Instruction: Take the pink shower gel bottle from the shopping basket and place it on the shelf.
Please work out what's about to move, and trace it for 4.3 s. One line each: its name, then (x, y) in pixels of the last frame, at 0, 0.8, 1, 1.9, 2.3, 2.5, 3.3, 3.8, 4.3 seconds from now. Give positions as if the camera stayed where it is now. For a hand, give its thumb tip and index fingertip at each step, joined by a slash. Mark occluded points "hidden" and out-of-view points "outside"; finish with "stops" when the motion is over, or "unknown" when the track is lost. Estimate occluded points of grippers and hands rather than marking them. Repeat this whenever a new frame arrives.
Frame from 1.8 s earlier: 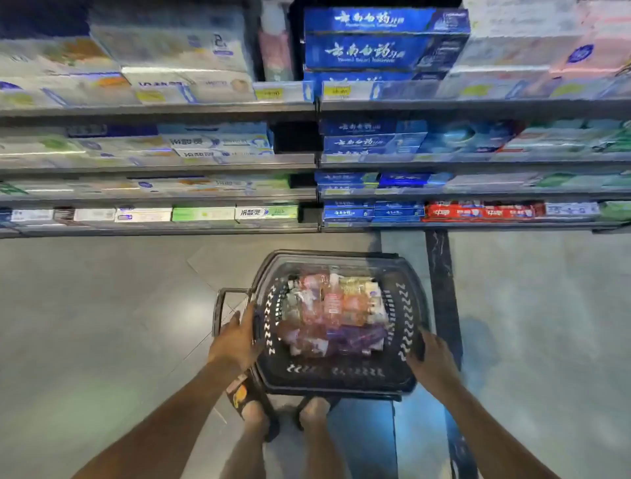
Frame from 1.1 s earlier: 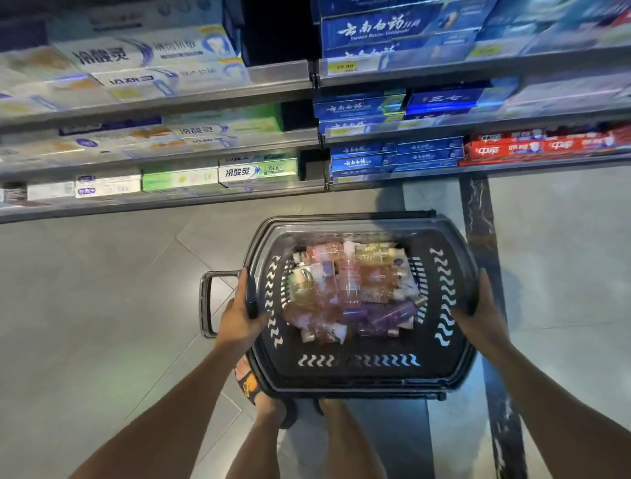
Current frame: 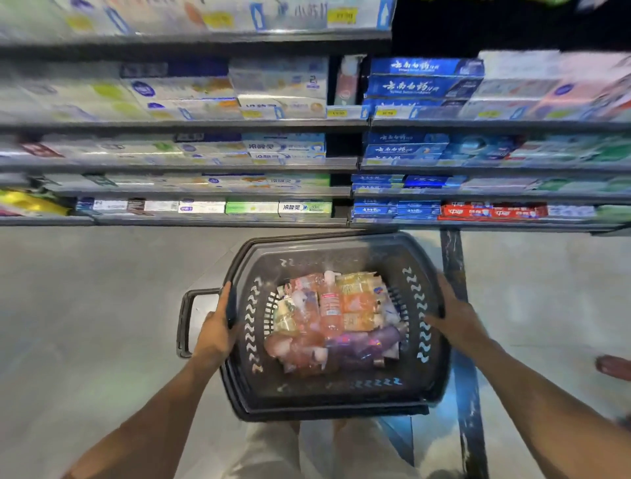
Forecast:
black shopping basket: (335, 326) (89, 381) (24, 400) outside outside outside outside outside outside
left hand: (242, 322)/(226, 283) outside outside outside outside outside outside outside outside
right hand: (424, 314)/(441, 269) (172, 284)/(141, 234) (93, 284)/(53, 241) outside outside outside outside outside outside

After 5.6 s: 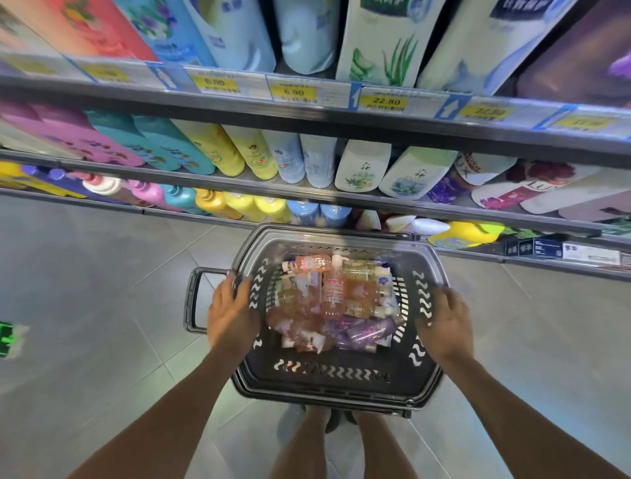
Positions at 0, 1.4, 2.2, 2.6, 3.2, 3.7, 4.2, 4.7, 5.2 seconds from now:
pink shower gel pump bottle: (294, 328) (247, 304) (218, 317) (152, 324) hidden hidden hidden hidden hidden
pink shower gel pump bottle: (308, 294) (308, 294) (327, 302) (340, 283) (358, 87) hidden hidden hidden hidden
left hand: (257, 306)/(249, 278) (260, 312)/(251, 303) (230, 326)/(225, 305) (175, 335)/(183, 286) unknown
right hand: (420, 319)/(431, 293) (325, 310)/(328, 287) (299, 315)/(310, 304) (296, 313)/(323, 271) unknown

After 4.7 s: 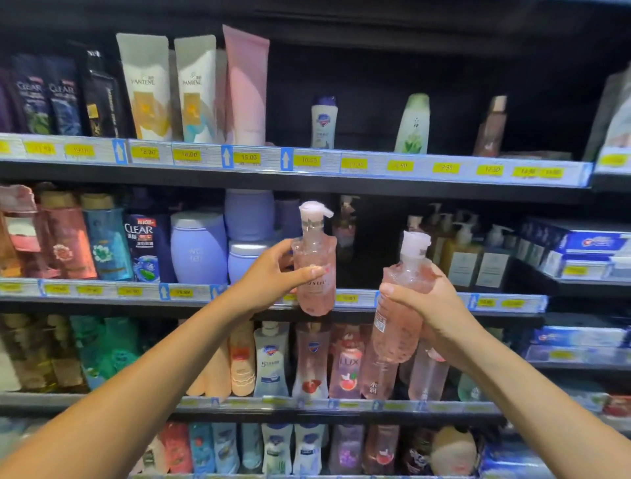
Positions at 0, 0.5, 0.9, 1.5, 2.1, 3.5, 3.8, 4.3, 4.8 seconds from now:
pink shower gel pump bottle: (314, 269) (364, 249) (362, 257) (358, 257) (355, 254) (354, 247) (354, 247) hidden hidden
pink shower gel pump bottle: (402, 308) (437, 302) (429, 307) (418, 314) (429, 320) (405, 304) (390, 273) (357, 248) (360, 244)
left hand: (317, 272)/(313, 251) (363, 258)/(359, 235) (362, 258)/(361, 251) (362, 273)/(344, 256) (357, 269)/(335, 259) (351, 270)/(342, 243) (370, 291)/(372, 269) (369, 269)/(357, 231) (367, 263)/(356, 230)
right hand: (382, 290)/(394, 262) (423, 289)/(423, 265) (415, 293)/(421, 265) (408, 302)/(408, 273) (418, 308)/(415, 277) (392, 293)/(394, 261) (373, 260)/(388, 233) (387, 245)/(368, 218) (371, 250)/(373, 211)

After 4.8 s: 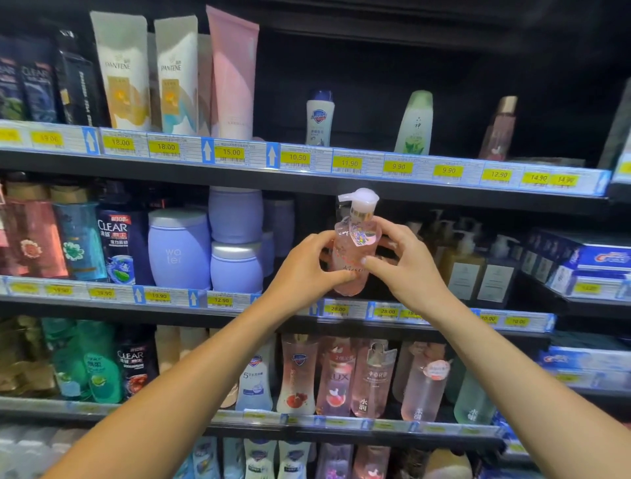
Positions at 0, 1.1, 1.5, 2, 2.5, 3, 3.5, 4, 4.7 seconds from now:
pink shower gel pump bottle: (352, 252) (346, 264) (347, 263) (347, 264) (346, 265) (345, 264) (343, 263) stops
left hand: (358, 273)/(348, 236) (344, 286)/(330, 259) (345, 283)/(331, 257) (342, 281)/(331, 262) (335, 278)/(331, 259) (335, 273)/(331, 257) (333, 272)/(330, 255) (337, 278)/(330, 254) (335, 287)/(328, 253)
right hand: (363, 259)/(367, 216) (350, 289)/(355, 268) (343, 287)/(355, 262) (346, 285)/(352, 256) (347, 284)/(348, 260) (346, 281)/(347, 255) (344, 276)/(349, 254) (342, 279)/(352, 252) (341, 287)/(354, 247)

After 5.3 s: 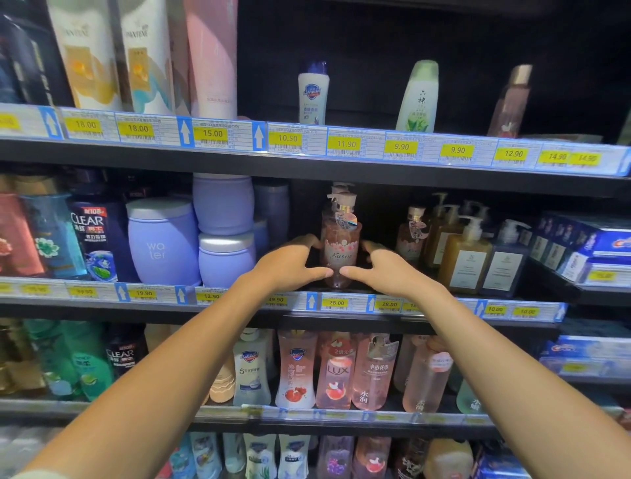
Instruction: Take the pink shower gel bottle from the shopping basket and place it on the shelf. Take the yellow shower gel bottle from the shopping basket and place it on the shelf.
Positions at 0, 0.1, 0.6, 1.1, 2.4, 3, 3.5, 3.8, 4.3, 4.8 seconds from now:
left hand: (331, 271)/(319, 249) (327, 269)/(315, 250) (256, 380)/(258, 351) outside outside outside outside outside outside outside/(188, 477)
right hand: (341, 268)/(360, 245) (345, 264)/(366, 246) (287, 382)/(280, 367) outside outside outside outside outside outside outside/(267, 464)

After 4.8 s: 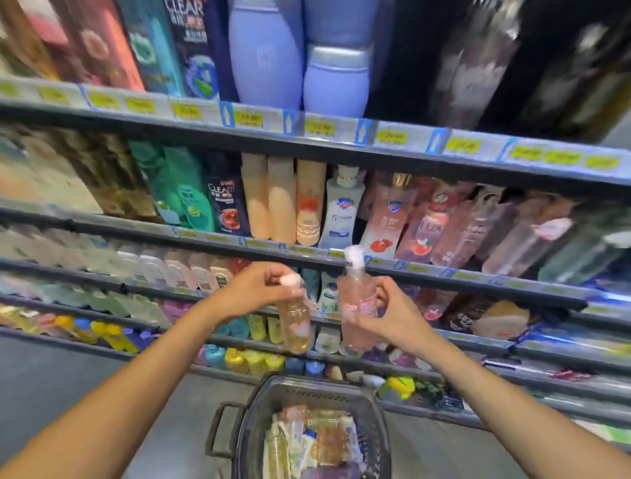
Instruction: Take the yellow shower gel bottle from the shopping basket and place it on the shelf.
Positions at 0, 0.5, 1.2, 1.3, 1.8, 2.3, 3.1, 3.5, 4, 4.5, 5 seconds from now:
pink shower gel pump bottle: (358, 306) (468, 187) outside outside (583, 28) (549, 53) (554, 55) outside outside outside (579, 59)
yellow shower gel bottle: (295, 320) (378, 231) (537, 146) (536, 142) (535, 136) (524, 139) (567, 129) outside outside outside (630, 88)
left hand: (296, 297)/(299, 290) (375, 161)/(383, 174) (473, 75)/(482, 87) (474, 75)/(483, 86) (463, 71)/(465, 81) (452, 78)/(457, 84) (486, 61)/(487, 65) (559, 32)/(548, 33) outside (565, 40)/(572, 29) (498, 102)/(484, 91)
right hand: (347, 321)/(363, 292) (434, 210)/(433, 170) (540, 116)/(534, 82) (530, 110)/(548, 60) (516, 86)/(538, 12) (492, 98)/(517, 52) (500, 97)/(525, 56) (578, 82)/(599, 51) (588, 143)/(577, 109) (600, 113)/(615, 76) (548, 122)/(566, 103)

